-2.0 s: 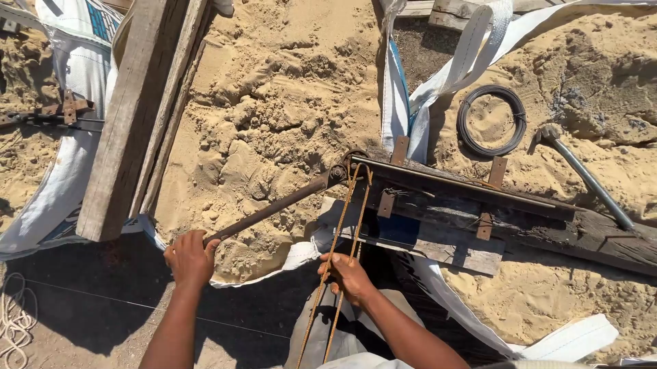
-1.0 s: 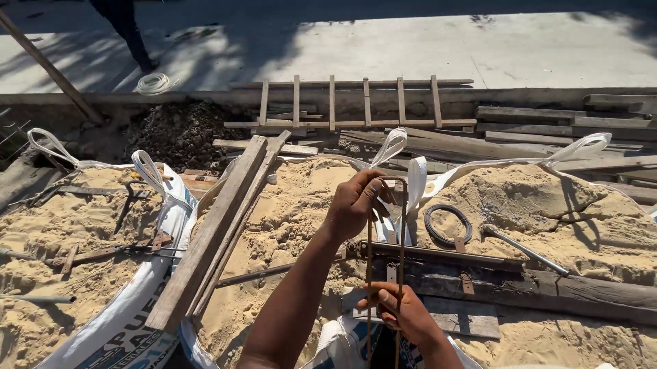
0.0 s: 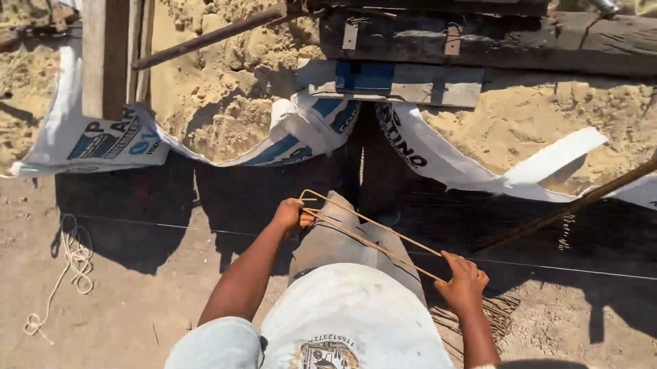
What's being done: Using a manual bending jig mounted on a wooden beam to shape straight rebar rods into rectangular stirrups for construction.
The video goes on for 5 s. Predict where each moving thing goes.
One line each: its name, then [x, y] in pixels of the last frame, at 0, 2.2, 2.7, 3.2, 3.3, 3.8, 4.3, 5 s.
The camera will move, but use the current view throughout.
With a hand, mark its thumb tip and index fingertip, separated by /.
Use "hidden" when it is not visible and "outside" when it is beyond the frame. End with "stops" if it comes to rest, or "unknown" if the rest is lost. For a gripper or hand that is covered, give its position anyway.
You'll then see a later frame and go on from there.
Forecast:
long rusty rebar rod: hidden hidden hidden hidden [480, 61] outside [469, 10] [454, 32]
steel bending jig lever: [210, 39] [210, 39] [210, 39] outside outside outside stops
left hand: [310, 208]/[314, 208] [325, 192]/[324, 197] [251, 35]/[226, 23] outside outside outside/[261, 16] outside/[242, 9] outside

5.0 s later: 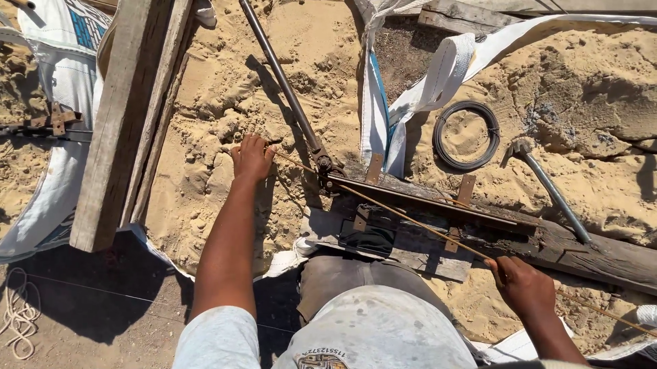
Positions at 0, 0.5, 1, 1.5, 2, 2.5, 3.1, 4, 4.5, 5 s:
long rusty rebar rod: [452, 242] [459, 240] [453, 222] [476, 227] [508, 223] [513, 232] [485, 219] [484, 217] [487, 214] [490, 209]
steel bending jig lever: [279, 77] [279, 77] [279, 77] [279, 77] [279, 77] [279, 77] [279, 77] [288, 89] [243, 115] [334, 245]
left hand: [274, 147]/[266, 142] [274, 153]/[268, 148] [270, 157]/[263, 154] [275, 163]/[260, 159] [295, 174]/[281, 171] [303, 173]/[303, 172] [310, 173]/[313, 175] [319, 110]/[308, 112] [232, 96]/[219, 93] [339, 306]/[325, 309]
right hand: [490, 264]/[498, 270] [500, 265]/[510, 269] [508, 243]/[515, 242] [508, 237]/[516, 238] [545, 236]/[563, 237] [556, 247]/[562, 246] [412, 207]/[411, 193] [417, 206]/[422, 198] [411, 203]/[419, 191] [405, 194]/[414, 180]

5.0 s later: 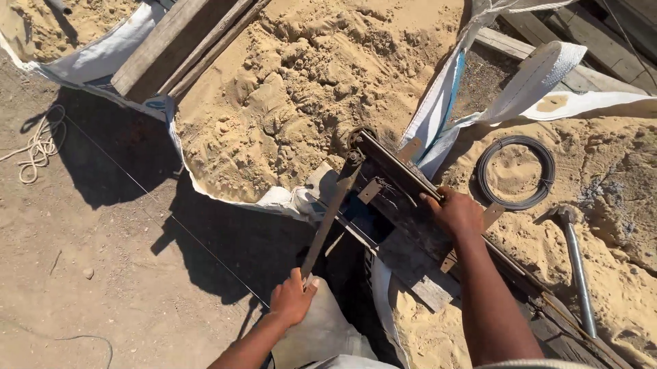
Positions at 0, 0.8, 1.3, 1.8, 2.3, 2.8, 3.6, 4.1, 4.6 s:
long rusty rebar rod: [503, 256] [510, 258] [466, 233] [416, 204] [358, 172] [348, 148] [347, 142] [365, 148] [364, 150]
steel bending jig lever: [328, 220] [265, 99] [434, 70] stops
left hand: [303, 277]/[288, 274] [320, 139]/[305, 128] [414, 60]/[424, 49] [316, 66]/[317, 66] [359, 181]/[361, 178] [347, 151]/[336, 150] [348, 146]/[332, 146] [340, 146]/[336, 137] [330, 145]/[316, 143]
right hand: [423, 199]/[439, 194] [589, 325]/[593, 335] unknown

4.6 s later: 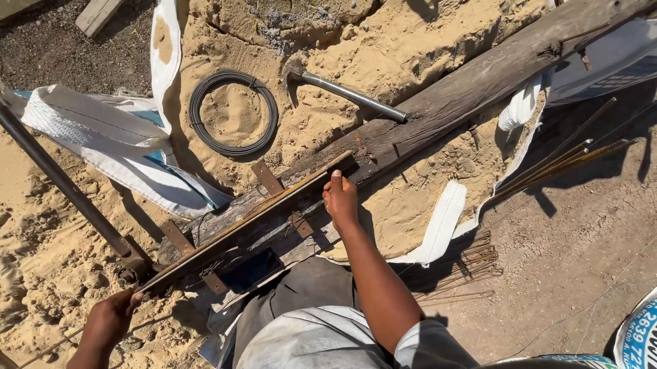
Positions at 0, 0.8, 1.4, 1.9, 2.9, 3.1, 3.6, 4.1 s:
long rusty rebar rod: [139, 294] [143, 294] [178, 274] [183, 244] [158, 265] [138, 295] [127, 300] [141, 283]
steel bending jig lever: [56, 174] [71, 191] [52, 282] outside [57, 232] stops
left hand: [143, 296]/[139, 307] [115, 248]/[118, 233] outside outside outside outside outside outside
right hand: [337, 170]/[328, 190] [348, 166]/[335, 183] [355, 161]/[347, 180] [341, 170]/[333, 181] [357, 334]/[351, 326] outside outside/[260, 368] [219, 335]/[212, 308]

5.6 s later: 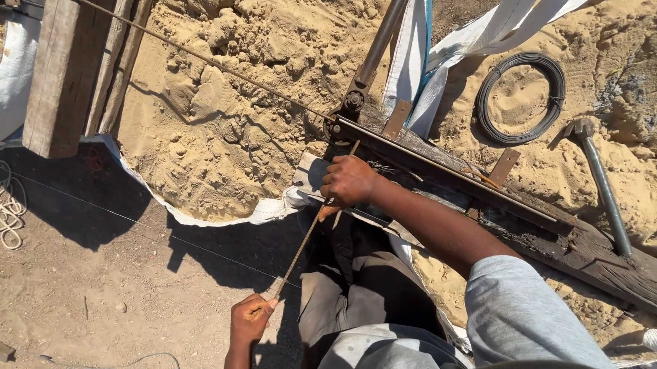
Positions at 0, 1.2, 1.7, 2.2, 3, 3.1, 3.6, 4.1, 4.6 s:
long rusty rebar rod: [328, 119] [327, 117] [331, 117] [334, 118] [336, 136] [332, 127] [310, 222] [309, 223] [310, 250]
steel bending jig lever: [385, 31] [385, 31] [385, 31] [385, 31] [228, 48] [221, 75] [231, 163] [222, 151] [193, 73]
left hand: [275, 303]/[274, 308] [278, 303]/[270, 318] [286, 297]/[287, 306] [319, 173]/[325, 164] outside [159, 32]/[148, 36] [163, 173]/[160, 184] [162, 159]/[139, 153] outside/[248, 359]
right hand: [321, 219]/[338, 192] [321, 219]/[335, 192] [319, 217]/[336, 189] [322, 211]/[341, 188] [328, 192]/[346, 189] [327, 191]/[345, 189] [324, 185]/[345, 186] [327, 184]/[347, 188] [333, 176]/[350, 187]

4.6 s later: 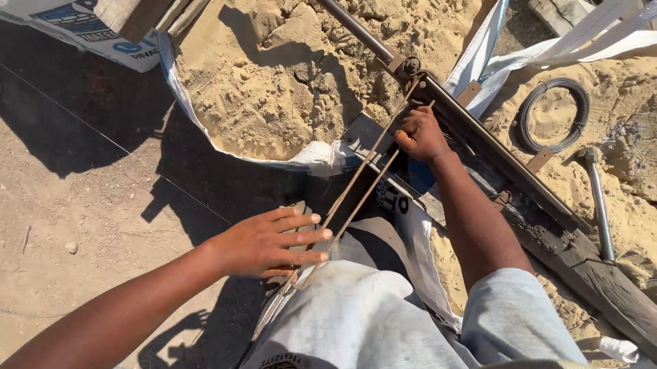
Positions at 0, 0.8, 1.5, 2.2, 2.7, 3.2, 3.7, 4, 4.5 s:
long rusty rebar rod: [354, 195] [567, 65] [494, 55] [311, 159] [284, 69] [317, 27] [336, 39] [427, 118] [447, 149]
left hand: [295, 273]/[316, 253] outside outside [248, 204]/[291, 184] [187, 43]/[204, 49] outside outside [367, 73]/[360, 66] [385, 105]/[380, 101]
right hand: [399, 129]/[410, 144] outside outside [394, 129]/[396, 112] [352, 98]/[363, 100] [385, 102]/[381, 96] [397, 110]/[394, 101] [482, 186]/[484, 181] [528, 220]/[521, 216]

